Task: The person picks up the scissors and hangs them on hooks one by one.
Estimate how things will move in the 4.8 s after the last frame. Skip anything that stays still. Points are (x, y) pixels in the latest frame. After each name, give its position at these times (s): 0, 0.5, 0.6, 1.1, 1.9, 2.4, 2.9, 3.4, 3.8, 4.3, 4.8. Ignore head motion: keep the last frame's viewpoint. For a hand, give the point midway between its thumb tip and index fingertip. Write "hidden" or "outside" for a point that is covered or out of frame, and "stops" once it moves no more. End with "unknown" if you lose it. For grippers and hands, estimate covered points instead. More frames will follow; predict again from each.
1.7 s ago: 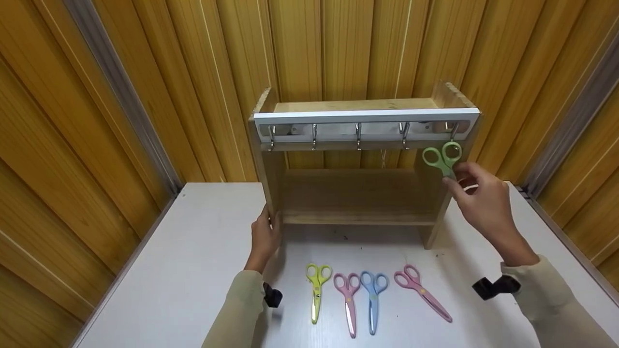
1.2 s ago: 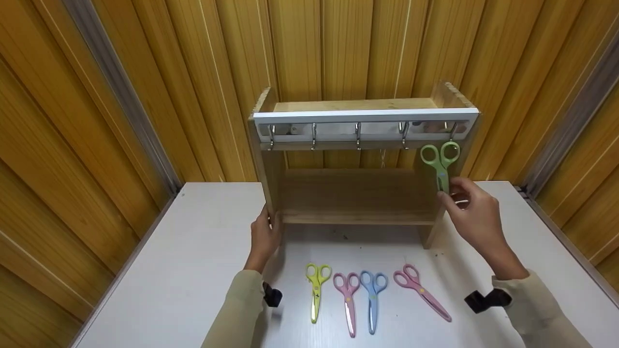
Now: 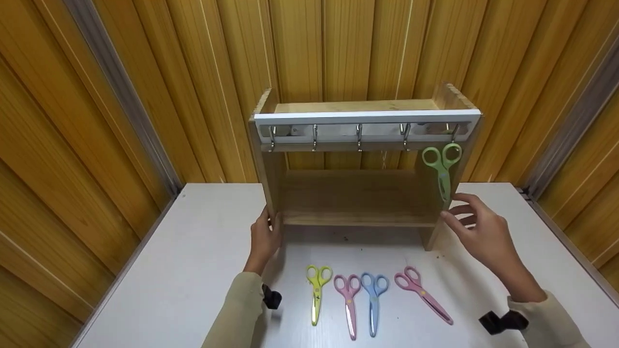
pink scissors: (422, 292) (422, 292) (422, 292) (422, 292) (423, 292) (424, 292) (425, 290) (425, 291) (424, 262) (425, 201) (410, 175)
right hand: (452, 209) (440, 255) (438, 263) (431, 287) (440, 306) (440, 304) (441, 304) (442, 305) (442, 276) (440, 214) (421, 193)

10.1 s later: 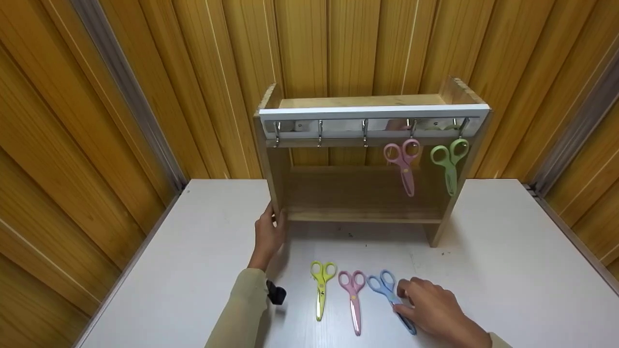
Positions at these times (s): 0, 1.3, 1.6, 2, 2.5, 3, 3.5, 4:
blue scissors: (393, 299) (405, 292) (404, 292) (404, 291) (404, 288) (400, 258) (388, 211) (377, 182)
right hand: (400, 308) (417, 303) (418, 302) (418, 302) (418, 298) (415, 266) (403, 222) (389, 194)

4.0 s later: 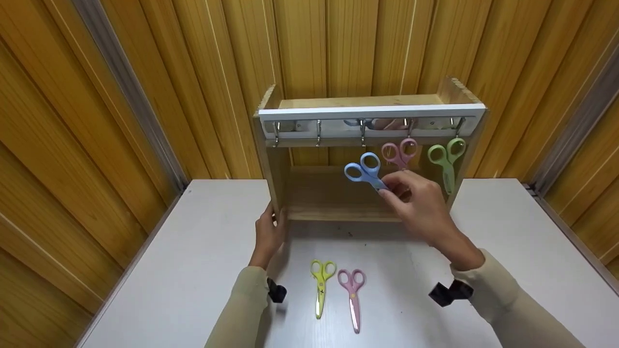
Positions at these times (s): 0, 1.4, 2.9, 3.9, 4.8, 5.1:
blue scissors: (374, 181) (362, 170) stops
right hand: (387, 193) (370, 183) (366, 190) (367, 193) (368, 246) (361, 267)

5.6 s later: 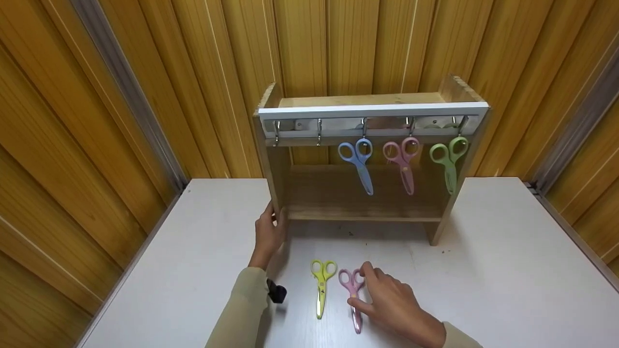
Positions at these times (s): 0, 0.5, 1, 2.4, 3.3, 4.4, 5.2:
pink scissors: (354, 295) (353, 295) (354, 295) (357, 293) (359, 291) (331, 194) (321, 168)
right hand: (358, 294) (359, 298) (363, 305) (375, 304) (375, 298) (343, 206) (330, 184)

